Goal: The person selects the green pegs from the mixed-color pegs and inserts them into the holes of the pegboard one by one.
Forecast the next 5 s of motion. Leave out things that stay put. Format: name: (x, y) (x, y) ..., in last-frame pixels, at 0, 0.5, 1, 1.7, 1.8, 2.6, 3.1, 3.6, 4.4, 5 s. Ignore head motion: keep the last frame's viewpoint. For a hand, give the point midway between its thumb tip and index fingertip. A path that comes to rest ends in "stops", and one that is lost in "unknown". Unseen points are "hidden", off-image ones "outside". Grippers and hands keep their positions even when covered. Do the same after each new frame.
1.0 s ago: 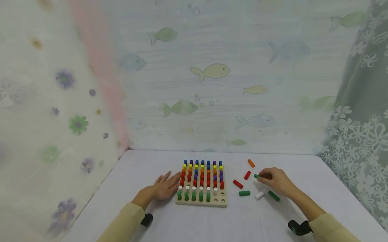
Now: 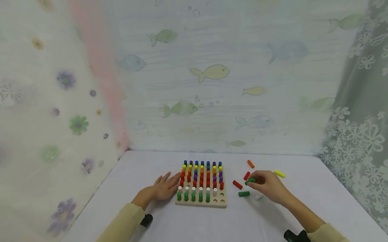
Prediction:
green cylindrical peg: (250, 181) (241, 187) (231, 191) (220, 196) (219, 196) (217, 198) stops
right hand: (246, 183) (237, 188) (227, 192) (217, 196) (216, 196) (213, 198) (211, 199) (212, 200) (243, 190) (265, 191)

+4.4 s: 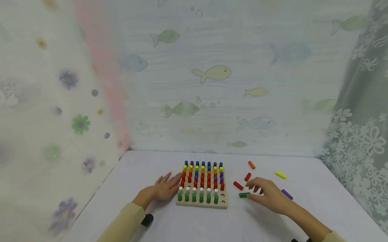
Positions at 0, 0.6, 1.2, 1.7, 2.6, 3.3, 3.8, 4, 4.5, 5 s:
green cylindrical peg: (274, 197) (274, 197) (273, 196) (273, 195) (266, 186) (255, 186) (246, 187) (244, 188) (234, 194) (228, 198)
right hand: (244, 191) (266, 192) (269, 195) (269, 195) (260, 187) (249, 187) (240, 189) (237, 189) (229, 195) (223, 200)

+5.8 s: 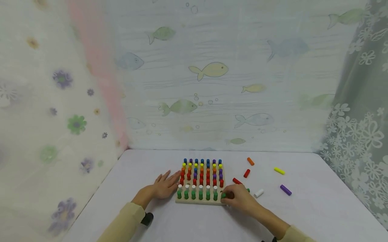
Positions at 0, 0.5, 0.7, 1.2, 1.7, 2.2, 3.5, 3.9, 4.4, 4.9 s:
green cylindrical peg: (247, 191) (247, 191) (247, 191) (247, 191) (247, 191) (244, 191) (243, 189) (241, 188) (237, 186) (231, 188)
right hand: (219, 199) (219, 200) (220, 200) (226, 195) (240, 189) (243, 190) (240, 191) (238, 189) (233, 187) (227, 187)

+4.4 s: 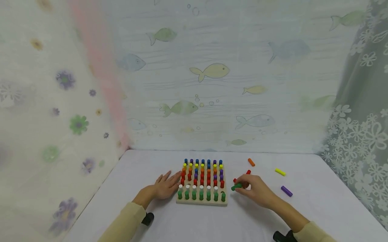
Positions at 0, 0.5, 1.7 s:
green cylindrical peg: (236, 186) (231, 188) (225, 189)
right hand: (233, 187) (227, 188) (221, 191)

